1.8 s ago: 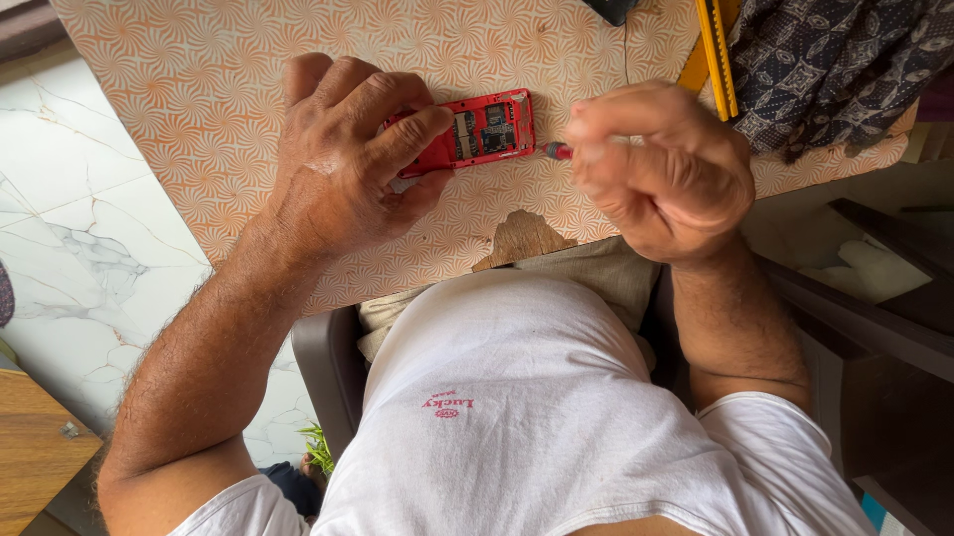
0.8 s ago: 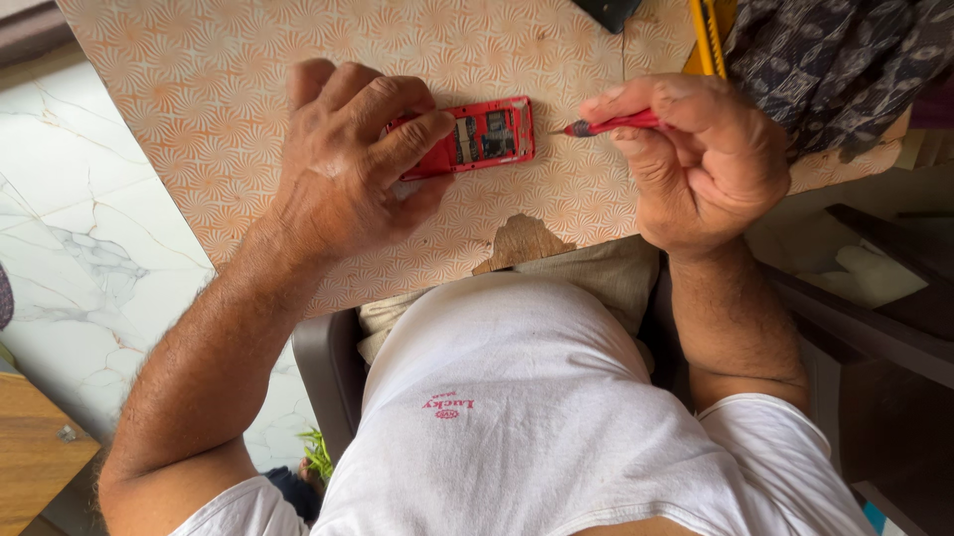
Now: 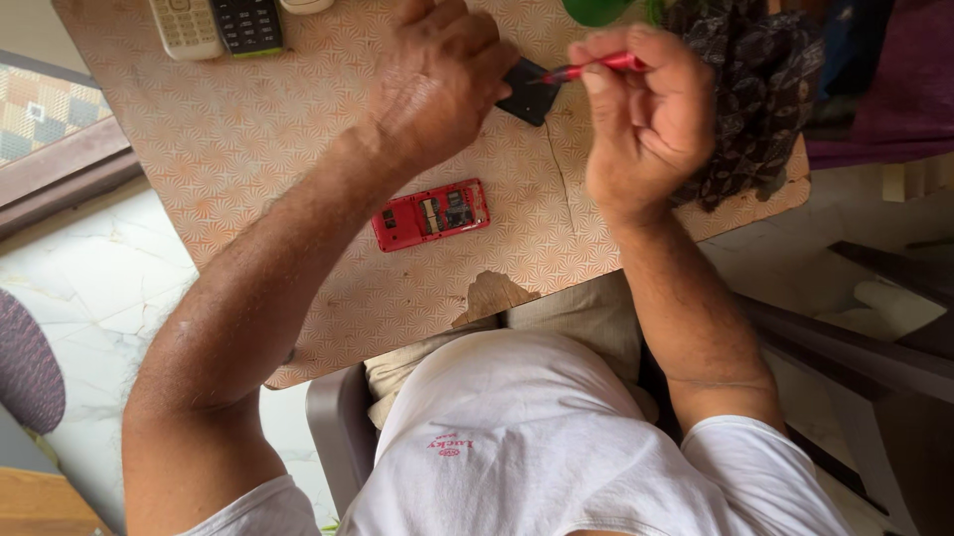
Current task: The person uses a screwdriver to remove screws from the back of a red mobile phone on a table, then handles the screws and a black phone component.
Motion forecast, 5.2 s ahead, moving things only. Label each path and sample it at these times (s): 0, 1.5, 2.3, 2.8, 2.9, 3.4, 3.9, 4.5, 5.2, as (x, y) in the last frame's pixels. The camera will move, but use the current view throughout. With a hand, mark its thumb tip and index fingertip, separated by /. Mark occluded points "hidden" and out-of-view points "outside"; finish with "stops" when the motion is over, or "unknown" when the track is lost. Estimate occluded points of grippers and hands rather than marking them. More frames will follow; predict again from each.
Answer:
red mobile phone: (431, 214) (408, 219) (409, 222) (420, 228) (423, 229) (434, 243) (370, 252) (405, 201) (397, 201)
small red screwdriver: (593, 67) (501, 132) (501, 132) (501, 132) (501, 132) (501, 132) (501, 132) (516, 137) (474, 171)
black smartphone: (522, 86) (461, 64) stops
left hand: (512, 85)/(507, 63) (393, 248)/(287, 159) (377, 260)/(253, 152) (376, 274)/(277, 150) (378, 276)/(281, 150) (383, 266)/(308, 145) (340, 214)/(345, 189) (428, 242)/(366, 153) (390, 237)/(381, 171)
right hand: (593, 64)/(631, 36) (446, 242)/(436, 182) (459, 241)/(469, 183) (463, 251)/(477, 189) (464, 253)/(478, 194) (467, 273)/(486, 220) (456, 271)/(473, 213) (512, 149)/(504, 127) (470, 180)/(495, 140)

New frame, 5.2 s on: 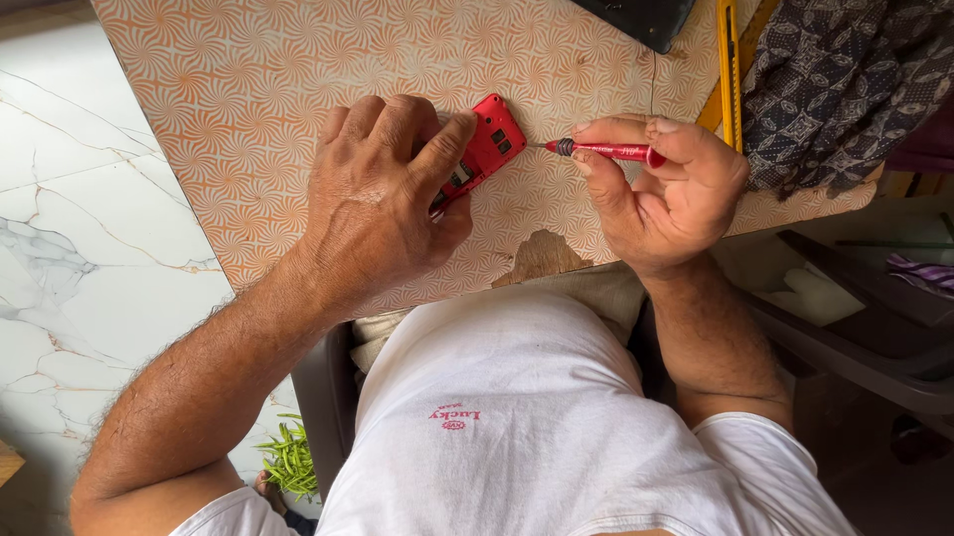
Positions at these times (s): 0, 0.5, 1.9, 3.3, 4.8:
red mobile phone: (473, 155) (474, 154) (471, 156) (477, 153) (412, 116)
small red screwdriver: (604, 150) (605, 148) (569, 148) (630, 138) (650, 123)
left hand: (451, 196)/(469, 116) (455, 200)/(469, 117) (452, 197)/(464, 120) (446, 190)/(453, 118) (400, 139)/(422, 84)
right hand: (588, 157)/(654, 125) (592, 154)/(659, 124) (571, 173)/(579, 162) (642, 138)/(683, 107) (631, 131)/(662, 105)

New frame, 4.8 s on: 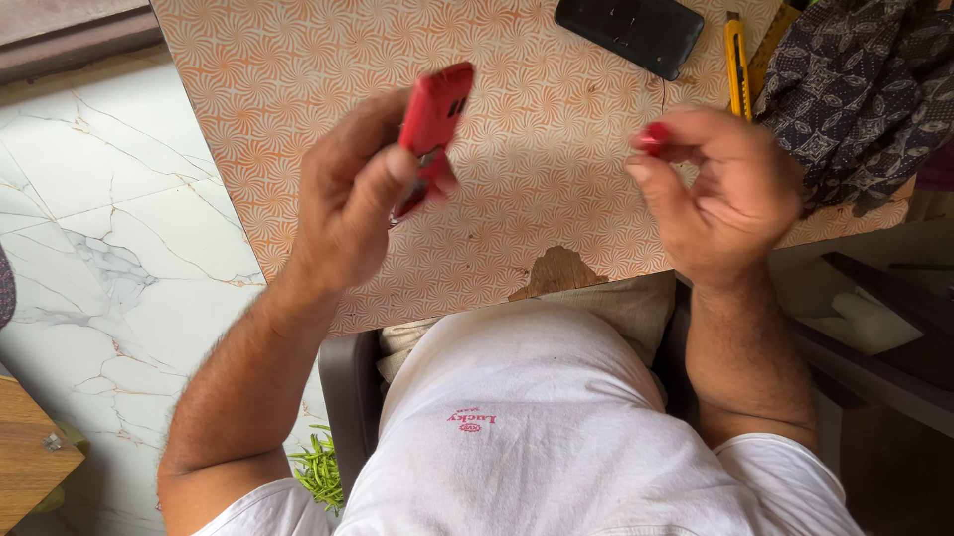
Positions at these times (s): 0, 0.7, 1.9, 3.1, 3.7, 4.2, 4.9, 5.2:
red mobile phone: (429, 137) (486, 158) (537, 161) (539, 141) (520, 148) (525, 141) (528, 138) (522, 146)
small red screwdriver: (651, 140) (659, 117) stops
left hand: (418, 157)/(439, 109) (447, 133)/(485, 133) (484, 162)/(495, 91) (468, 155)/(471, 101) (470, 164)/(469, 76) (470, 160)/(466, 80) (475, 170)/(472, 79) (477, 168)/(472, 81)
right hand: (633, 147)/(660, 123) (554, 179)/(585, 125) (530, 209)/(530, 120) (552, 176)/(578, 122) (535, 196)/(544, 122) (533, 191)/(549, 119) (537, 184)/(553, 116) (542, 197)/(545, 123)

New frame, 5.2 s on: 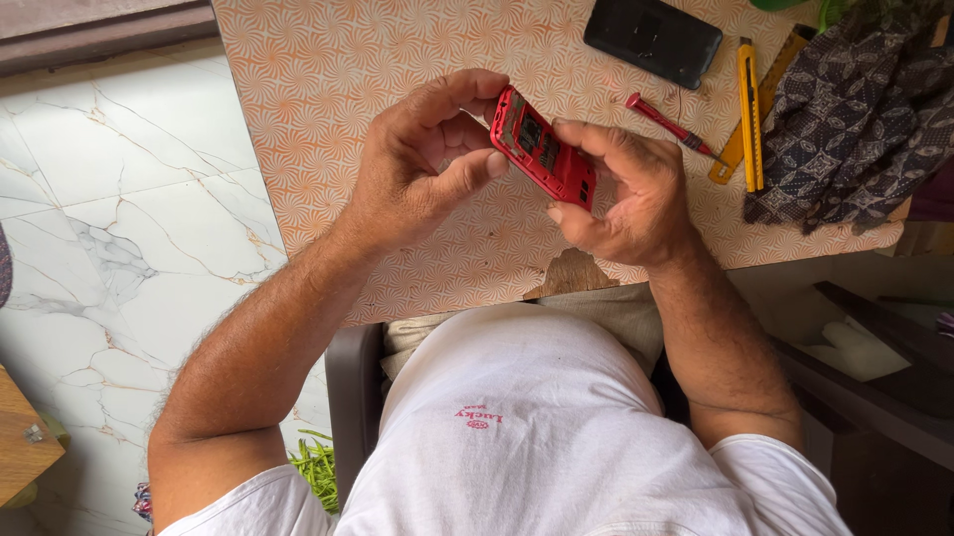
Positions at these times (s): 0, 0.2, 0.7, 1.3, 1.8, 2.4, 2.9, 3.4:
red mobile phone: (543, 149) (541, 155) (534, 156) (536, 159) (534, 158) (531, 163) (527, 162) (520, 164)
left hand: (500, 166)/(499, 84) (497, 162)/(492, 89) (482, 159)/(490, 91) (484, 156)/(489, 90) (485, 153)/(492, 93) (474, 156)/(486, 107) (470, 155)/(487, 105) (466, 156)/(482, 101)
right hand: (558, 200)/(565, 128) (563, 204)/(557, 133) (548, 215)/(553, 136) (546, 215)/(549, 140) (540, 217)/(547, 141) (539, 223)/(546, 145) (534, 221)/(542, 141) (526, 235)/(535, 137)

